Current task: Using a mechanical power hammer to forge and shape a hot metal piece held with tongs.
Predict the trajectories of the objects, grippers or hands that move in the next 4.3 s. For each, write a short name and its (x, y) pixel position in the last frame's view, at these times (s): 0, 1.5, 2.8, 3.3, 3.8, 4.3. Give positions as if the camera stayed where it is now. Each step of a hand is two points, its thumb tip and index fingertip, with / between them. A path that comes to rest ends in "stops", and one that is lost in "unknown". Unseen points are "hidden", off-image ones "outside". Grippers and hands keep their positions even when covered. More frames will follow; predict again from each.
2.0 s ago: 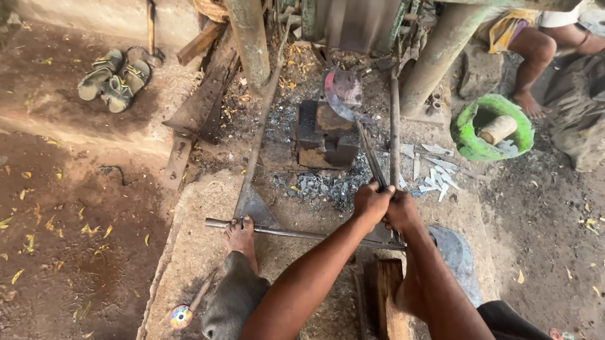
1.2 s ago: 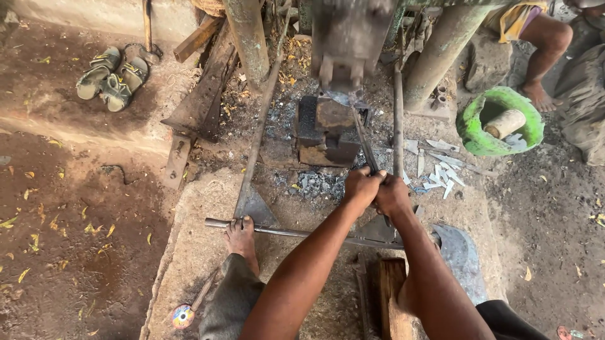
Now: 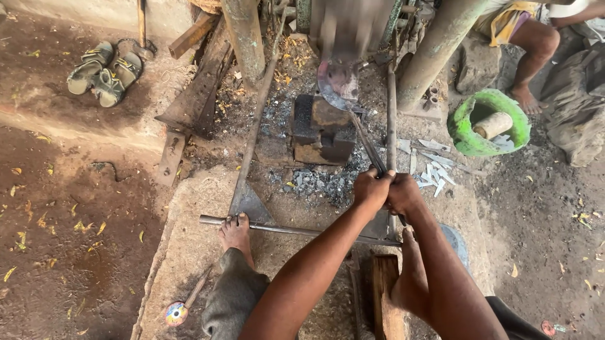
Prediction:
long metal tongs: (372, 154) (382, 168) (353, 144) (364, 153) (382, 159) (384, 168)
curved metal sickle blade: (331, 96) (343, 107) (340, 89) (336, 96) (342, 98) (346, 110)
left hand: (392, 174)/(390, 178) (403, 193)/(400, 197) (360, 168)/(353, 168) (381, 176)/(374, 181) (404, 181)/(399, 187) (409, 198)/(400, 204)
right hand: (379, 189)/(381, 195) (390, 206)/(391, 214) (347, 174)/(346, 181) (363, 184)/(367, 192) (389, 195)/(392, 201) (394, 213)/(396, 219)

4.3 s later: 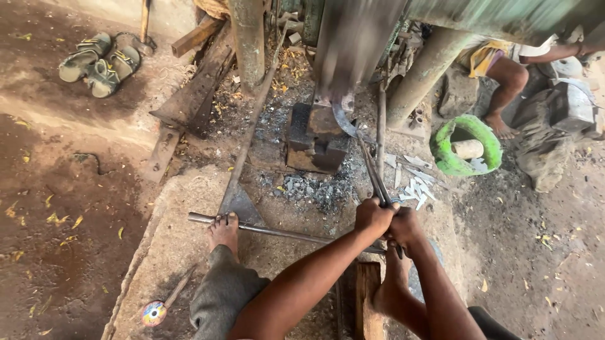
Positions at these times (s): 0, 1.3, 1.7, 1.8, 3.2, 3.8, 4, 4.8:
long metal tongs: (374, 177) (357, 158) (362, 162) (362, 162) (371, 168) (366, 160) stops
curved metal sickle blade: (341, 119) (328, 99) (329, 104) (329, 104) (334, 112) (331, 105) (329, 102) (335, 101)
left hand: (396, 205)/(388, 211) (370, 178)/(367, 182) (377, 181)/(375, 186) (378, 182)/(377, 187) (389, 188)/(385, 195) (384, 180)/(382, 185) (382, 177)/(380, 184) (379, 175)/(378, 181)
right hand: (381, 219)/(383, 225) (357, 188)/(358, 192) (364, 193)/(364, 200) (365, 194)/(365, 201) (374, 205)/(379, 212) (370, 197)/(374, 200) (368, 194)/(373, 199) (367, 190)/(370, 197)

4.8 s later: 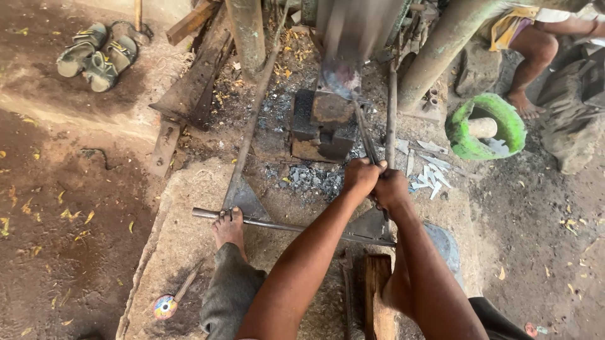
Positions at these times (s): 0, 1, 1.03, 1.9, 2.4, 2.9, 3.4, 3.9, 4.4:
long metal tongs: (369, 144) (376, 148) (378, 148) (367, 149) (367, 153) (361, 147) (337, 156) (336, 147) (320, 145)
curved metal sickle blade: (335, 85) (344, 84) (345, 85) (335, 94) (325, 92) (325, 86) (342, 96) (336, 94) (327, 91)
left hand: (383, 164)/(382, 170) (393, 169)/(388, 175) (393, 170)/(389, 177) (385, 170)/(380, 178) (388, 172)/(382, 179) (378, 165)/(374, 174) (353, 167)/(343, 178) (343, 145)/(337, 160) (326, 147)/(327, 157)
right hand: (370, 180)/(373, 188) (375, 185)/(380, 191) (376, 186)/(381, 191) (371, 187)/(376, 195) (374, 193)/(378, 198) (367, 184)/(369, 186) (332, 206)/(333, 210) (335, 183)/(336, 192) (314, 187)/(319, 187)

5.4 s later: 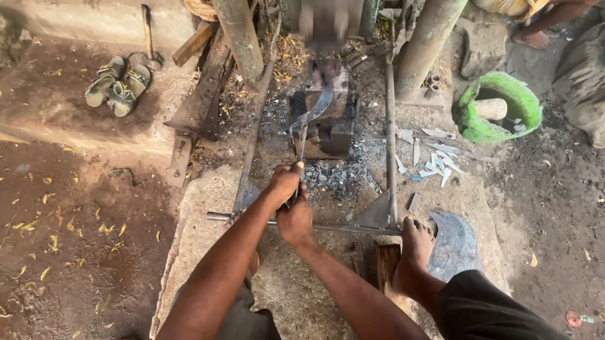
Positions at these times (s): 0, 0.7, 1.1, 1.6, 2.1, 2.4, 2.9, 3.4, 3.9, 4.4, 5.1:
long metal tongs: (299, 162) (308, 167) (312, 156) (329, 151) (337, 142) (339, 139) (335, 137) (334, 138) (331, 145) (333, 150) (340, 132)
curved metal sickle blade: (320, 105) (333, 108) (329, 104) (329, 95) (333, 93) (338, 90) (328, 91) (332, 89) (334, 93) (334, 100) (332, 90)
left hand: (302, 164)/(303, 174) (309, 170)/(312, 181) (315, 161)/(319, 163) (341, 164)/(340, 168) (351, 156)/(350, 161) (355, 153)/(354, 158) (353, 147)/(352, 154) (351, 153)/(350, 159) (346, 160)/(345, 166) (346, 166)/(347, 169) (360, 146)/(358, 155)
right hand: (285, 203)/(294, 191) (293, 211)/(302, 203) (312, 194)/(313, 192) (335, 188)/(336, 193) (343, 180)/(346, 186) (350, 179)/(350, 183) (352, 178)/(348, 179) (345, 180)/(348, 185) (342, 188)/(344, 192) (340, 191)/(342, 198) (350, 174)/(354, 177)

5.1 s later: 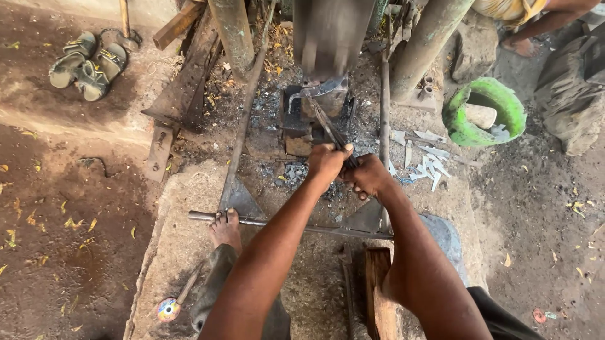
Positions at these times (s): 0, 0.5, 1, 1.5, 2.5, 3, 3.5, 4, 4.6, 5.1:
long metal tongs: (332, 132) (327, 127) (321, 128) (320, 141) (337, 138) (344, 153) (366, 185) (398, 160) (399, 153) (399, 151)
curved metal sickle blade: (325, 88) (322, 81) (316, 82) (316, 94) (333, 85) (339, 96) (346, 122) (356, 103) (349, 98) (348, 96)
left hand: (351, 148)/(348, 157) (346, 138)/(345, 146) (343, 140)/(341, 150) (339, 159)/(339, 163) (332, 139)/(330, 146) (337, 147)/(331, 161) (384, 166)/(387, 177) (410, 129)/(408, 147) (416, 121)/(415, 137) (418, 121)/(416, 135)
right hand: (341, 176)/(344, 180) (341, 168)/(344, 171) (342, 173)/(340, 174) (337, 188)/(338, 189) (351, 166)/(349, 166) (355, 182)/(361, 188) (366, 210)/(363, 223) (399, 197)/(399, 201) (403, 186)/(407, 192) (403, 184)/(410, 191)

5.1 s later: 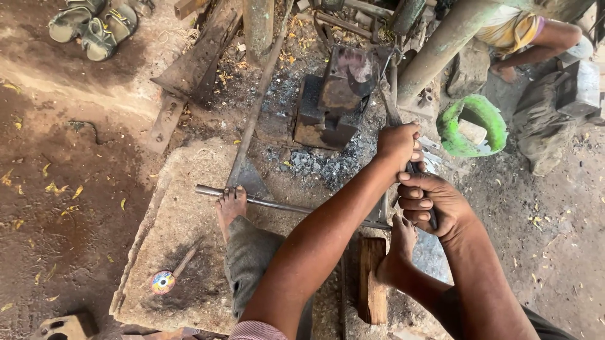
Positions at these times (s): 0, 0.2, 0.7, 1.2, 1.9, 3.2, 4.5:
long metal tongs: (403, 146) (403, 147) (401, 146) (398, 148) (361, 162) (398, 153) (399, 142)
curved metal sickle blade: (361, 89) (361, 88) (361, 89) (359, 90) (345, 101) (357, 95) (359, 86)
left hand: (420, 122)/(417, 135) (421, 122)/(418, 135) (417, 122)/(415, 134) (413, 121)/(412, 133) (369, 174)/(360, 178) (410, 126)/(408, 142) (410, 114)/(410, 129)
right hand: (407, 176)/(412, 183) (407, 176)/(412, 182) (405, 177)/(409, 182) (399, 176)/(409, 184) (355, 205)/(357, 213) (404, 175)/(402, 185) (401, 164)/(404, 173)

